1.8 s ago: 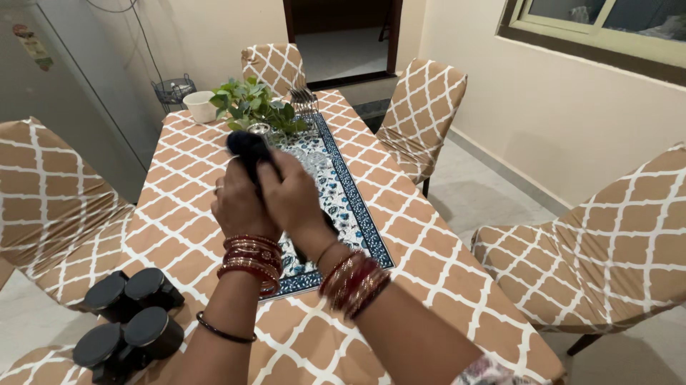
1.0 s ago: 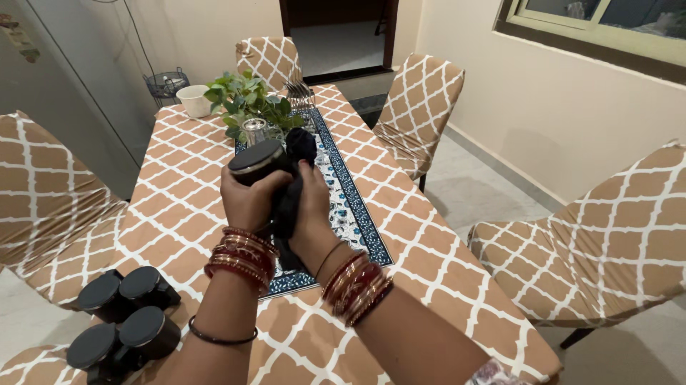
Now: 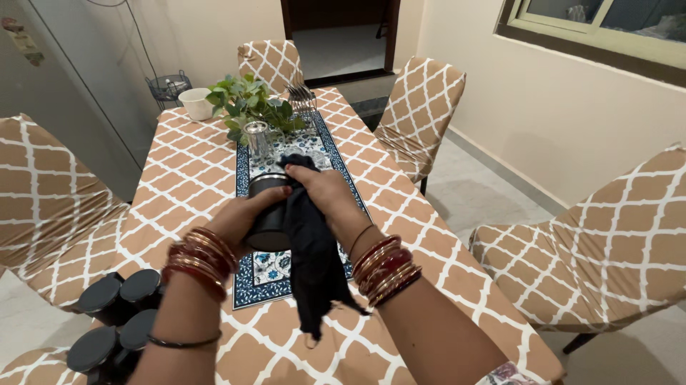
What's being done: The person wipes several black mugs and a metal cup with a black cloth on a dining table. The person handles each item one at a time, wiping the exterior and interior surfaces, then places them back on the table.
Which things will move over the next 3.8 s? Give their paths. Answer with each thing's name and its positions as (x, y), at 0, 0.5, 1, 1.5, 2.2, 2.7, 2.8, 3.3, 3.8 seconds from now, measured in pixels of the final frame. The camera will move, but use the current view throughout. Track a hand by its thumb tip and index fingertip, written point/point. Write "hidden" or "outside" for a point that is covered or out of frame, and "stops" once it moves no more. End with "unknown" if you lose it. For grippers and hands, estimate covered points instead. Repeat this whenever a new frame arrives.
black mug with steel interior: (268, 214) (265, 193) (264, 188) (250, 174) (264, 212) (265, 228) (261, 232) (279, 226) hidden
round black mug lid: (269, 178) (265, 168) (256, 169) (228, 164) (256, 192) (262, 212) (260, 218) (281, 219) hidden
black cloth: (313, 246) (296, 226) (296, 203) (282, 215) (353, 123) (299, 255) (305, 240) (290, 196) (275, 209)
left hand: (282, 188)/(285, 202) (280, 181)/(281, 181) (275, 170)/(272, 177) (257, 160)/(241, 164) (287, 205)/(245, 180) (288, 228)/(245, 203) (284, 234)/(244, 208) (302, 222)/(272, 197) (283, 224)/(269, 215)
right hand: (293, 162)/(296, 179) (295, 160)/(308, 172) (299, 166)/(310, 174) (301, 182)/(281, 188) (372, 90)/(381, 83) (311, 220)/(296, 211) (321, 189)/(313, 178) (277, 207)/(278, 192) (274, 223)/(267, 204)

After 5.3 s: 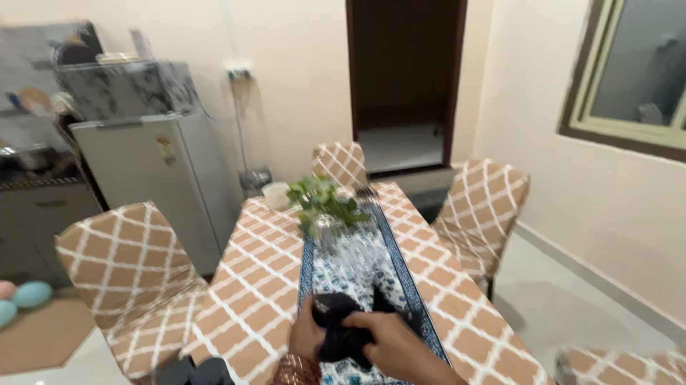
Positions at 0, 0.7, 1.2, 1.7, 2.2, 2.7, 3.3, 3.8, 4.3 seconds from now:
black mug with steel interior: (326, 313) (319, 250) (316, 240) (323, 247) (338, 250) (315, 237) (291, 238) (288, 229) (284, 231)
round black mug lid: hidden (326, 239) (323, 233) (324, 237) (344, 246) (322, 232) (288, 215) (275, 206) (276, 209)
black cloth: (352, 332) (387, 329) (354, 273) (355, 240) (428, 94) (373, 228) (367, 302) (376, 341) (306, 218)
left hand: (343, 326)/(322, 293) (331, 266)/(313, 225) (331, 260)/(306, 221) (336, 260)/(308, 231) (337, 271)/(325, 230) (318, 256)/(300, 217) (307, 224)/(283, 215) (273, 201)/(284, 207) (283, 209)/(294, 213)
right hand: (366, 324)/(352, 303) (364, 267)/(354, 263) (369, 252)/(340, 251) (390, 221)/(388, 204) (467, 113)/(523, 82) (394, 192)/(376, 174) (356, 253)/(333, 250) (347, 259)/(319, 265) (325, 223)/(342, 205)

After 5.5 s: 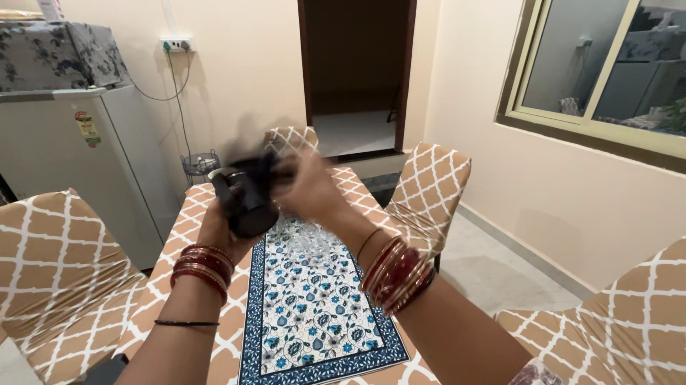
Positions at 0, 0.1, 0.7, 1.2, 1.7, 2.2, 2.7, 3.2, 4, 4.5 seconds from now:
black mug with steel interior: (248, 204) (244, 211) (256, 202) (267, 212) (259, 214) (253, 208) (248, 212) (251, 203) (257, 215) (261, 232)
round black mug lid: (231, 188) (233, 188) (244, 184) (257, 188) (249, 188) (244, 183) (240, 185) (240, 177) (252, 188) (259, 205)
black cloth: (260, 166) (273, 254) (311, 263) (308, 141) (462, 37) (301, 90) (315, 282) (310, 231) (288, 241) (285, 258)
left hand: (231, 188)/(248, 187) (232, 195)/(249, 195) (254, 194)/(268, 195) (253, 198)/(269, 200) (246, 198)/(259, 200) (237, 200)/(252, 199) (238, 197)/(250, 198) (235, 191)/(251, 191) (239, 206)/(262, 202) (244, 226)/(267, 231)
right hand: (281, 169)/(306, 136) (279, 237)/(269, 222) (302, 242)/(295, 220) (361, 161)/(348, 145) (383, 58)/(410, 50) (365, 65)/(382, 52) (333, 215)/(316, 209) (359, 246)/(328, 249) (278, 199)/(276, 199) (292, 224)/(281, 214)

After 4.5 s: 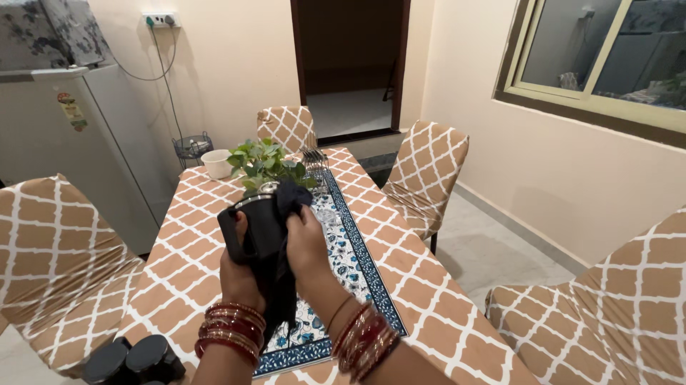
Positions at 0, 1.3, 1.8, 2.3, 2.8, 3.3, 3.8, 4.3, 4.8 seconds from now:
black mug with steel interior: (258, 227) (254, 232) (252, 234) (270, 249) (272, 291) (298, 379) outside outside outside
round black mug lid: (255, 199) hidden (237, 223) (261, 232) (270, 275) (297, 365) (293, 373) (289, 380) outside
black cloth: (284, 251) (286, 210) (292, 254) (292, 291) (322, 300) (333, 334) (350, 375) (347, 372) (354, 371)
left hand: (241, 221)/(265, 225) (246, 231)/(261, 244) (283, 225)/(238, 230) (299, 249)/(252, 231) (299, 289)/(259, 273) (318, 383)/(285, 361) (282, 369)/(291, 366) (295, 381)/(292, 381) outside/(288, 379)
right hand: (289, 218)/(278, 208) (274, 242)/(272, 214) (306, 239)/(293, 231) (310, 250)/(291, 249) (345, 263)/(333, 263) (329, 321)/(340, 322) (308, 380)/(299, 371) outside outside/(292, 373)

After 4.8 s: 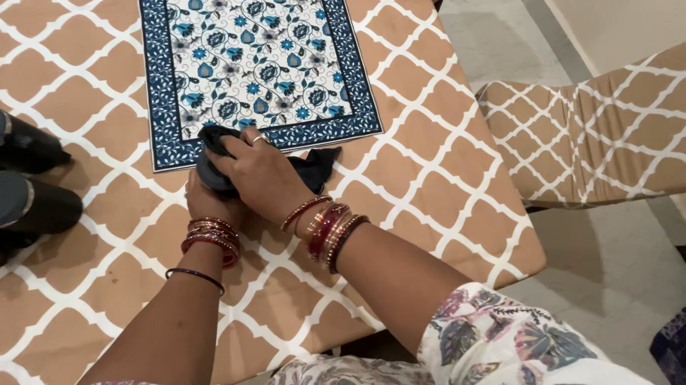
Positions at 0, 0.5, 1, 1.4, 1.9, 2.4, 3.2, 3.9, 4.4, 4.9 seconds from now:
black mug with steel interior: (224, 186) (227, 183) (231, 180) (236, 176) (232, 178) (223, 173) (228, 178) (234, 169) (253, 171) (254, 178)
round black mug lid: (217, 169) (220, 164) (224, 160) (228, 157) (224, 158) (218, 156) (223, 159) (224, 147) (240, 150) (247, 159)
black cloth: (300, 168) (295, 167) (300, 155) (292, 156) (285, 154) (284, 144) (296, 148) (279, 133) (317, 157) (318, 159)
left hand: (244, 180)/(219, 161) (239, 169)/(221, 157) (248, 171)/(216, 155) (244, 172)/(216, 155) (249, 177)/(214, 155) (240, 173)/(219, 161) (250, 180)/(217, 158) (256, 175)/(206, 145) (260, 169)/(225, 127) (260, 177)/(236, 145)
right hand: (230, 182)/(208, 163) (229, 172)/(202, 154) (237, 167)/(209, 148) (234, 172)/(211, 160) (229, 168)/(211, 161) (219, 167)/(212, 164) (234, 166)/(218, 158) (262, 157)/(239, 144) (257, 199)/(263, 143) (246, 202)/(257, 147)

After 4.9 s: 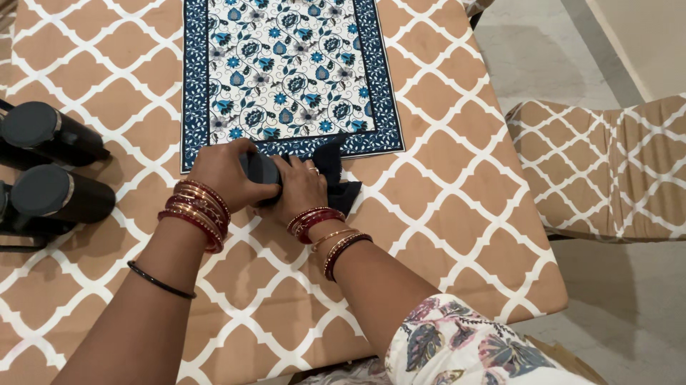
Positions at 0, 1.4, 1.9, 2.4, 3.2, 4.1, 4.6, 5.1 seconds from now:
round black mug lid: (260, 171) (256, 132) (256, 122) (250, 111) (240, 89) (228, 48) hidden hidden
black cloth: (330, 174) (290, 131) (277, 129) (262, 123) outside (258, 84) (225, 40) (231, 64)
left hand: (271, 189)/(251, 156) (232, 99)/(261, 109) (227, 84)/(251, 99) (224, 74)/(245, 109) (204, 65)/(229, 63) (196, 42)/(215, 23) outside outside
right hand: (257, 212)/(272, 159) (281, 157)/(260, 139) (280, 141)/(253, 123) (279, 131)/(253, 106) (289, 56)/outside (272, 59)/(275, 45) (222, 70)/(220, 25) (193, 81)/(163, 11)

